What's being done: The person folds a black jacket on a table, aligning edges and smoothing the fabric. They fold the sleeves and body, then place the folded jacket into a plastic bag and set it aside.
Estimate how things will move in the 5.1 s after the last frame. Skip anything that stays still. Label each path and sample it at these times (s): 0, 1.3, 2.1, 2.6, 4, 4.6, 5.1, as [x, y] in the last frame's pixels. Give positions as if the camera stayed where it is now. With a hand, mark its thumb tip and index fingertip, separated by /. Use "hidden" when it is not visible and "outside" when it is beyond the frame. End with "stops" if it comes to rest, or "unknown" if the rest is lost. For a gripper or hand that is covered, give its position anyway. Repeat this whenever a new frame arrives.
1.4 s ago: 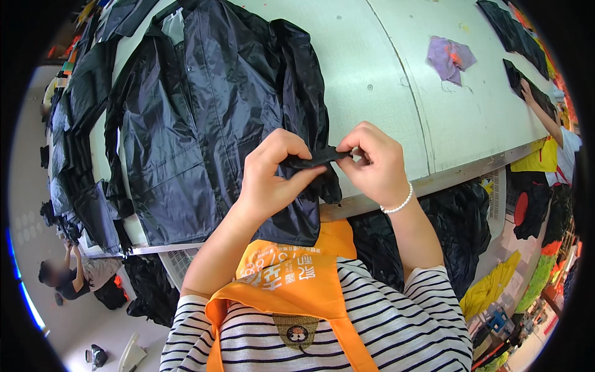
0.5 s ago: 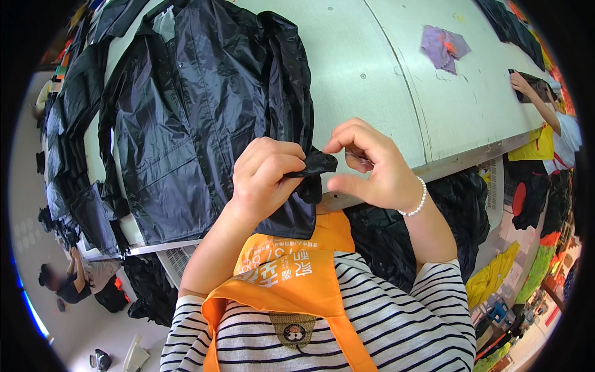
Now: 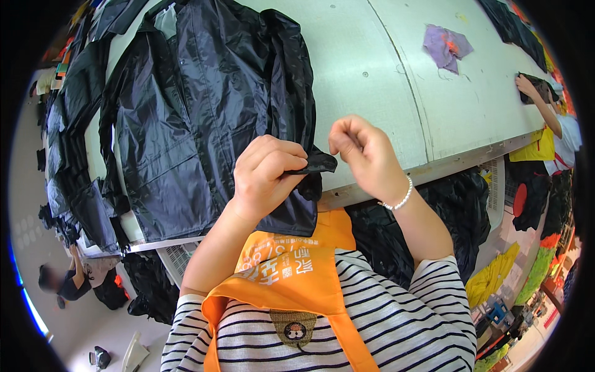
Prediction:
black jacket: [206, 110] [204, 111] [172, 132] [178, 147] [204, 124] [204, 133] [192, 142]
pink thread snips: hidden [344, 145] [447, 98] stops
left hand: [300, 165]/[296, 162] [301, 151]/[288, 143] [317, 178]/[311, 122] [280, 119]/[279, 125] [332, 109]/[336, 116] [262, 124]/[267, 134] [199, 225]/[210, 225]
right hand: [327, 145]/[331, 138] [332, 155]/[333, 141] [348, 165]/[336, 111] [328, 106]/[330, 95] [358, 175]/[355, 150] [461, 158]/[471, 134] [238, 233]/[229, 220]

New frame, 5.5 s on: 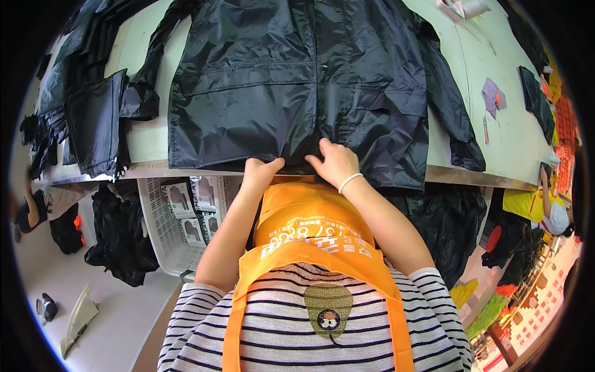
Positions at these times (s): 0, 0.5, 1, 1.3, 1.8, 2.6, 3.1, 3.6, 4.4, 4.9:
black jacket: [307, 70] [322, 79] [316, 82] [322, 80] [320, 81] [327, 82] [322, 85] [322, 85] [309, 82] [295, 87]
left hand: [279, 161]/[278, 163] [239, 138]/[237, 131] [333, 146]/[337, 148] [334, 149]/[336, 152] [335, 146]/[334, 150] [309, 141]/[312, 146] [307, 147]/[305, 144] [311, 150]/[305, 141] [312, 179]/[296, 158] [294, 227]/[279, 217]
right hand: [309, 159]/[324, 151] [412, 142]/[408, 144] [363, 164]/[354, 161] [348, 167]/[354, 161] [326, 163]/[330, 172] [324, 154]/[323, 158] [322, 149]/[322, 154] [324, 151]/[324, 155] [322, 166]/[323, 165] [309, 7]/[311, 7]

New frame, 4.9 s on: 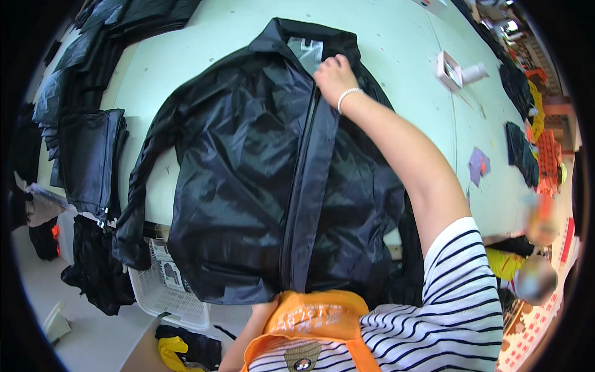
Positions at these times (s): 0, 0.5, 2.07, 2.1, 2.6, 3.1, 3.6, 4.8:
black jacket: [297, 172] [295, 151] [288, 129] [288, 136] [295, 150] [297, 148] [299, 155] [300, 122]
left hand: [281, 294]/[267, 283] [292, 299]/[279, 302] [289, 90]/[282, 99] [291, 100]/[282, 112] [291, 170]/[268, 164] [277, 163]/[271, 173] [282, 163]/[274, 167] [273, 127]/[260, 115]
right hand: [321, 80]/[322, 79] [317, 76]/[326, 69] [297, 71]/[302, 71] [297, 71]/[302, 71] [299, 181]/[303, 187] [289, 169]/[292, 163] [279, 176]/[284, 175] [338, 129]/[348, 127]

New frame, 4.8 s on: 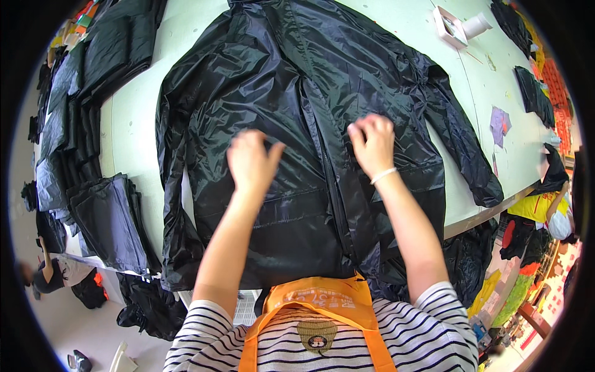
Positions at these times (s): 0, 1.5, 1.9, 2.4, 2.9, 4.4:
black jacket: [307, 135] [308, 155] [316, 173] [341, 232] [341, 217] [297, 247]
left hand: [280, 148]/[262, 139] [291, 212]/[299, 216] [299, 273]/[303, 279] [293, 313]/[304, 280] [331, 274]/[335, 271] [339, 222]/[314, 201]
right hand: [349, 131]/[359, 124] [312, 175]/[317, 169] [323, 204]/[339, 173] [383, 269]/[390, 263] [358, 279]/[356, 274] [348, 289]/[337, 265]

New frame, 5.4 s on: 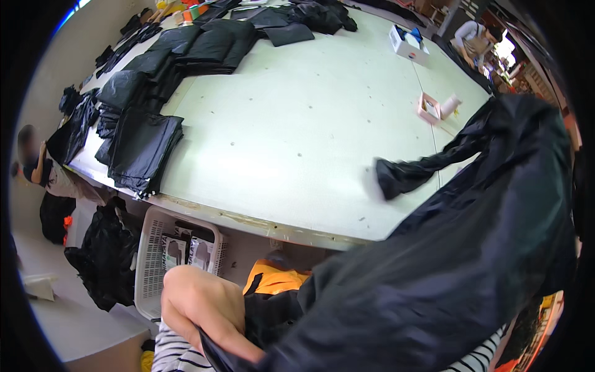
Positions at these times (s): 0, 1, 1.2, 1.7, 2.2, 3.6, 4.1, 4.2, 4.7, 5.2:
black jacket: [446, 260] [294, 160] [289, 163] [299, 169] [295, 167] [283, 157] [295, 165] [295, 150] [300, 141] [306, 154]
left hand: [199, 352]/[255, 354] [212, 178]/[210, 171] [189, 176]/[183, 173] [245, 250]/[235, 250] [203, 233]/[207, 231] [158, 141]/[161, 142] [190, 114]/[182, 109] [221, 99]/[209, 90] [247, 61]/[238, 63] [221, 184]/[210, 167]
right hand: [526, 185]/[531, 168] [327, 154]/[337, 139] [328, 149]/[337, 134] [345, 240]/[353, 220] [384, 228]/[385, 230] [344, 192]/[356, 176] [344, 196]/[356, 180] [342, 195]/[356, 180] [340, 194]/[352, 178] [342, 179]/[355, 164]

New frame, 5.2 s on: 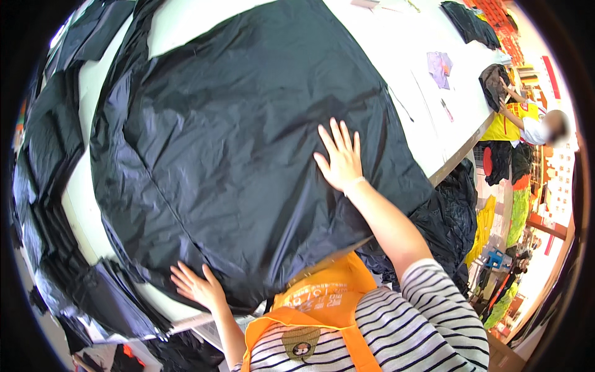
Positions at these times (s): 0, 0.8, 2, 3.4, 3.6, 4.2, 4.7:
black jacket: [251, 153] [254, 170] [274, 180] [232, 155] [240, 150] [250, 140] [279, 120]
left hand: [202, 265]/[178, 262] [190, 276]/[167, 287] [186, 351]/[185, 333] [180, 271]/[178, 272] [181, 267]/[180, 270] [178, 279]/[172, 274] [257, 156]/[230, 133]
right hand: [317, 156]/[322, 127] [426, 158]/[427, 151] [439, 150]/[439, 142] [247, 311]/[246, 294] [247, 313]/[260, 304] [386, 92]/[400, 70] [420, 90]/[419, 94]

